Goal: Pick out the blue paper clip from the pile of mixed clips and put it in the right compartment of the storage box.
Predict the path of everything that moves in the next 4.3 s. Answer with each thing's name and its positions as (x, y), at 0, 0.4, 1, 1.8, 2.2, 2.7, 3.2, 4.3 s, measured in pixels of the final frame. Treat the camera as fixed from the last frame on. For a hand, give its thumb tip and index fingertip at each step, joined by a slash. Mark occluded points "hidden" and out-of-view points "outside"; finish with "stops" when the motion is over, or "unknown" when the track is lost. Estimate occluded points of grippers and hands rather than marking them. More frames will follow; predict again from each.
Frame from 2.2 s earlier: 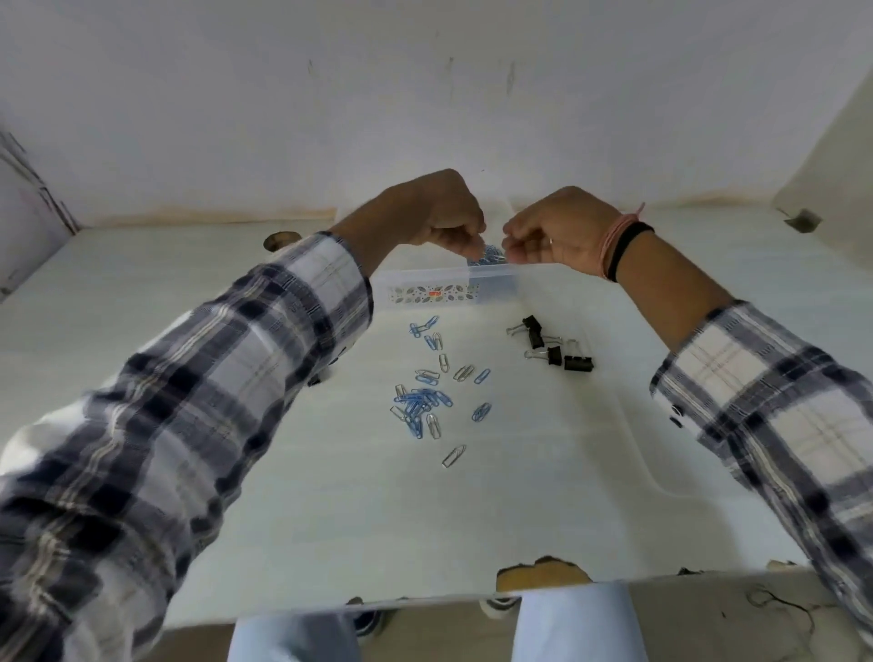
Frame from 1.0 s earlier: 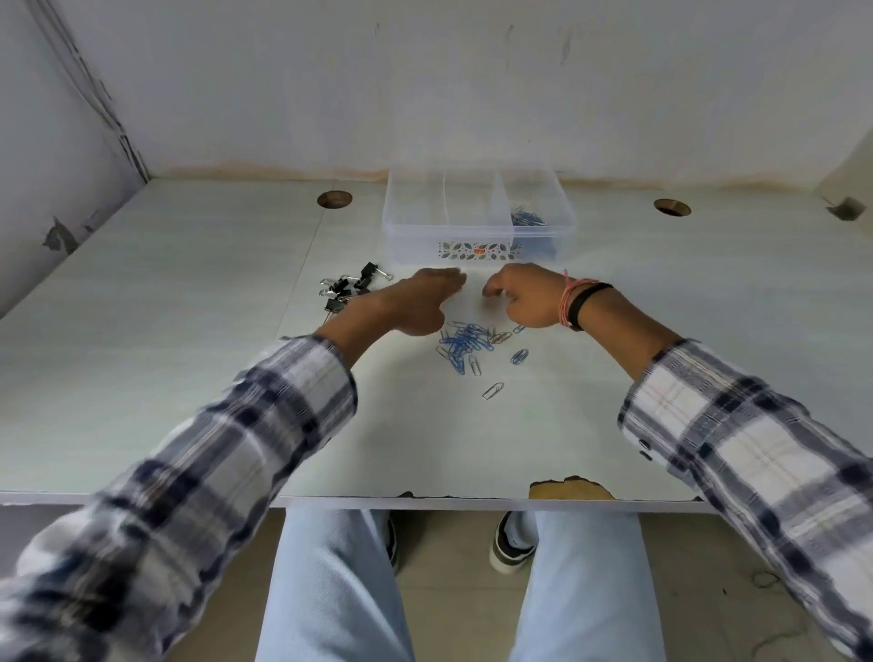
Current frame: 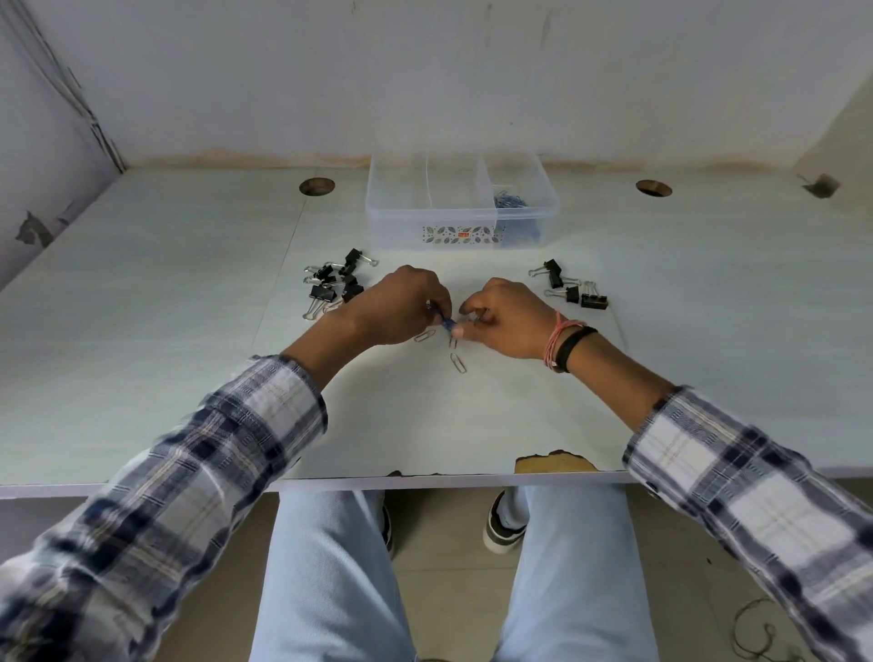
bunch of blue and silver paper clips: (439, 321) (413, 309) (454, 268) (511, 199) hidden hidden hidden hidden
bunch of blue paper clips: (461, 322) (432, 329) (495, 279) (530, 199) hidden hidden hidden hidden
small bunch of blue and silver paper clips: hidden (422, 332) (422, 332) (422, 332) (422, 332) (440, 325) (422, 306) (425, 277)
few blue paper clips: hidden hidden (496, 313) (496, 313) (496, 313) (482, 324) (444, 330) (466, 319)
left hand: (434, 316)/(448, 317) (407, 305)/(416, 301) (450, 263)/(453, 261) (514, 180)/(510, 183) (489, 280)/(469, 276) (441, 328)/(435, 328) (418, 308)/(416, 306) (421, 286)/(421, 285)
right hand: (449, 337)/(465, 329) (432, 334)/(432, 319) (491, 269)/(490, 271) (555, 188)/(545, 183) (503, 312)/(502, 292) (491, 321)/(483, 321) (434, 340)/(448, 317) (478, 312)/(472, 312)

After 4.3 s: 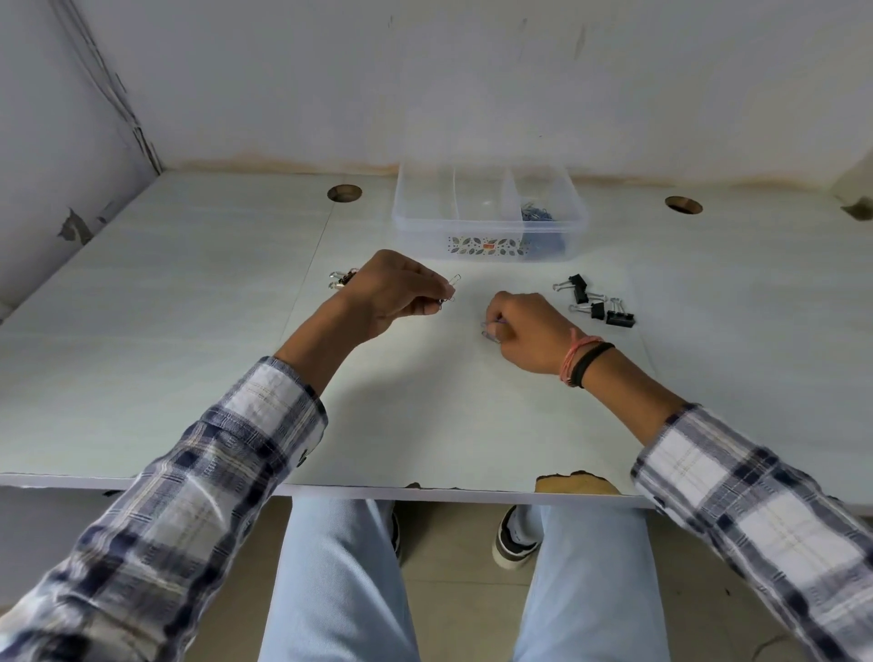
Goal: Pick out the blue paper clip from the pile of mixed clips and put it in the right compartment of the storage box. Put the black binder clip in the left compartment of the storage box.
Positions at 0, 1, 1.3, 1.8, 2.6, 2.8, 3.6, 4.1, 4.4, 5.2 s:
small bunch of blue and silver paper clips: (449, 288) (533, 211) hidden hidden hidden hidden hidden hidden hidden hidden
few blue paper clips: (488, 332) (553, 216) hidden hidden hidden hidden hidden hidden hidden hidden
pair of black binder clips: (578, 288) (578, 288) (578, 288) (578, 288) (578, 288) (578, 288) (503, 302) (501, 299) (497, 281) hidden
black binder clip: (378, 266) (378, 266) (378, 266) (378, 266) hidden hidden (384, 263) (392, 274) (409, 266) (476, 217)
left hand: (445, 297)/(444, 296) (523, 197)/(519, 197) (501, 226)/(499, 233) (459, 271)/(458, 277) (465, 244)/(465, 251) (427, 262)/(426, 270) (396, 310)/(386, 283) (377, 283)/(374, 290) (394, 268)/(400, 270) (468, 196)/(472, 191)
right hand: (501, 325)/(495, 325) (566, 210)/(565, 208) (485, 342)/(498, 332) (473, 344)/(498, 342) (570, 188)/(563, 195) (584, 273)/(590, 278) (502, 315)/(498, 296) (498, 302)/(496, 295) (496, 284)/(492, 276) (513, 201)/(511, 201)

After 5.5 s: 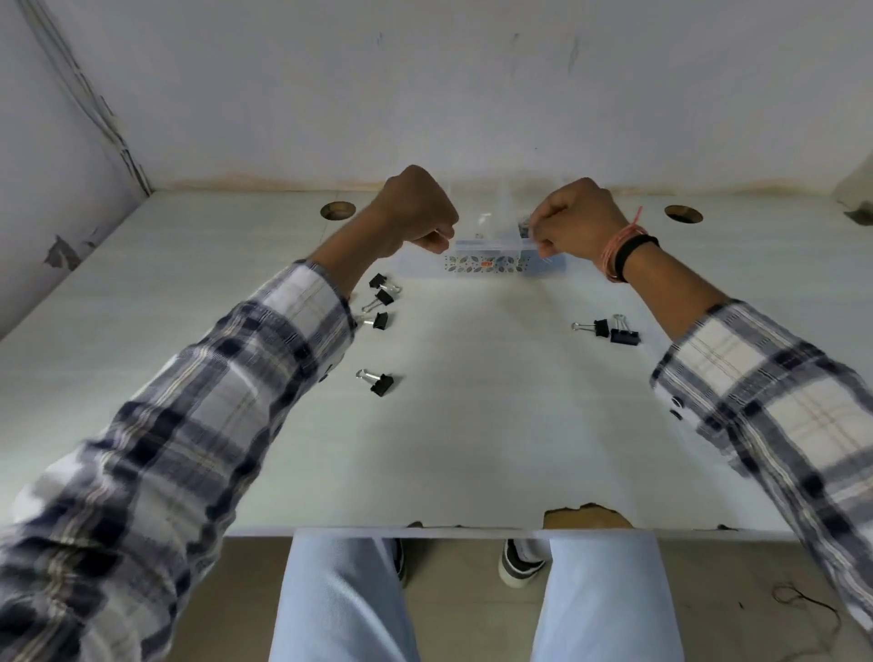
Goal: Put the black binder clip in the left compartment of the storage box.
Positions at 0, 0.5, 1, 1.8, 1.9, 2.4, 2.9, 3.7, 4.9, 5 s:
pair of black binder clips: (615, 332) (616, 333) (545, 324) (512, 244) (513, 216) (483, 222) hidden hidden hidden hidden
black binder clip: (381, 384) (381, 395) (413, 338) (451, 234) (464, 197) (472, 217) hidden hidden hidden hidden
black binder clip: (385, 296) (385, 296) (385, 296) (385, 296) (385, 296) (385, 296) (385, 296) (387, 303) (491, 225) (500, 211)
black binder clip: hidden hidden hidden hidden hidden hidden (342, 325) (338, 335) (389, 347) (396, 344)
black binder clip: hidden hidden hidden hidden hidden hidden hidden (346, 316) (403, 336) (416, 340)
left hand: (446, 226)/(443, 226) (379, 388)/(391, 324) (422, 378)/(426, 318) (445, 246)/(442, 241) (458, 207)/(457, 202) (456, 191)/(454, 194) (369, 284)/(367, 269) (347, 341)/(351, 317) (386, 341)/(387, 337) (392, 336)/(394, 333)
right hand: (542, 233)/(534, 235) (617, 349)/(609, 329) (533, 344)/(540, 316) (506, 250)/(511, 247) (507, 221)/(513, 214) (515, 206)/(505, 193) (434, 295)/(421, 284) (379, 325)/(378, 306) (493, 243)/(501, 230) (500, 231)/(509, 220)

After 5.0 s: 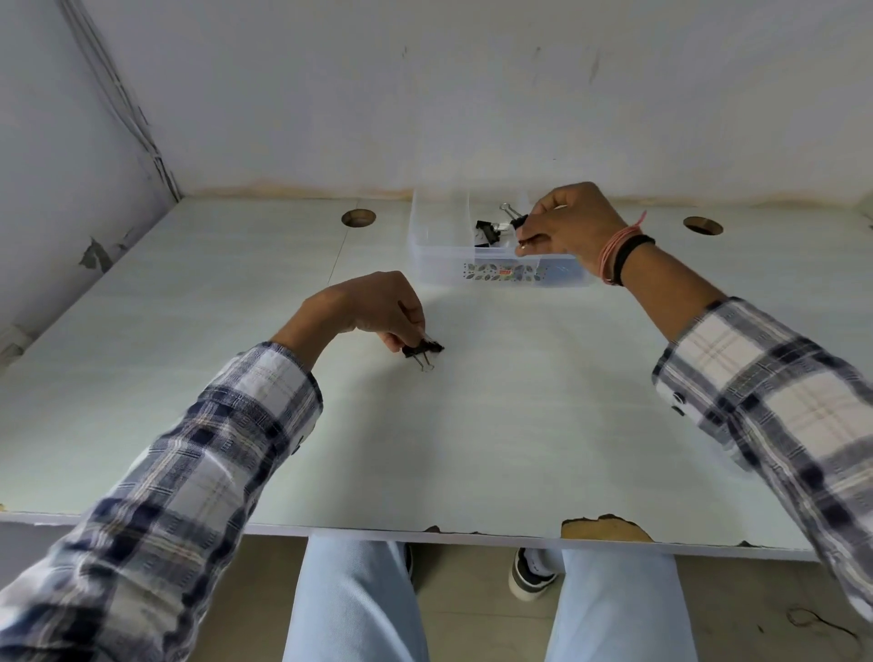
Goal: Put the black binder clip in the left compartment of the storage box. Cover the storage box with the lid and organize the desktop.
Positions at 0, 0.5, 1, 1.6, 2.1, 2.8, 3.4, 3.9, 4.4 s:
clear plastic storage box: (498, 238) (498, 238) (498, 238) (498, 238) (498, 238) (508, 258) (519, 334) stops
translucent plastic lid: (765, 394) (765, 394) (765, 394) (765, 394) (765, 394) (765, 394) (765, 394) (793, 391) (845, 371)
black binder clip: (520, 221) (499, 236) hidden hidden hidden hidden hidden hidden hidden
black binder clip: (415, 351) (424, 340) (423, 337) (420, 286) (486, 232) hidden hidden hidden hidden
black binder clip: (434, 347) (455, 354) (455, 353) (503, 255) (506, 240) hidden hidden hidden hidden
left hand: (410, 342)/(413, 339) (417, 357)/(431, 335) (417, 352)/(418, 333) (416, 297)/(417, 275) (481, 216)/(469, 229) (407, 282)/(403, 276) (395, 334)/(398, 332) (526, 321)/(536, 300) (726, 291)/(701, 328)
right hand: (519, 241)/(529, 230) (509, 222)/(507, 217) (450, 331)/(459, 321) (508, 261)/(506, 257) (535, 215)/(532, 216) (603, 271)/(603, 274) (657, 337)/(648, 357) (671, 379)/(689, 383) (738, 335)/(767, 375)

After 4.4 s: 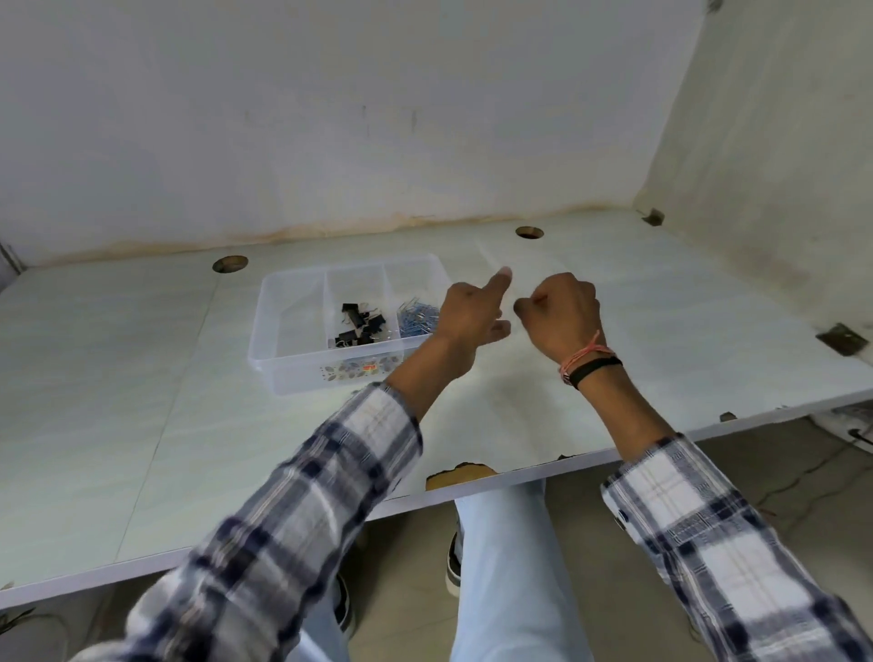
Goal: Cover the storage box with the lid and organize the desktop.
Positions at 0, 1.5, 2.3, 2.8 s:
translucent plastic lid: (593, 314) (353, 273) (354, 300) (359, 298)
left hand: (507, 272)/(501, 302) (263, 288)/(259, 310) (255, 292)/(250, 330) (263, 265)/(268, 305)
right hand: (526, 303)/(543, 326) (445, 261)/(445, 276) (451, 268)/(459, 299) (447, 254)/(453, 271)

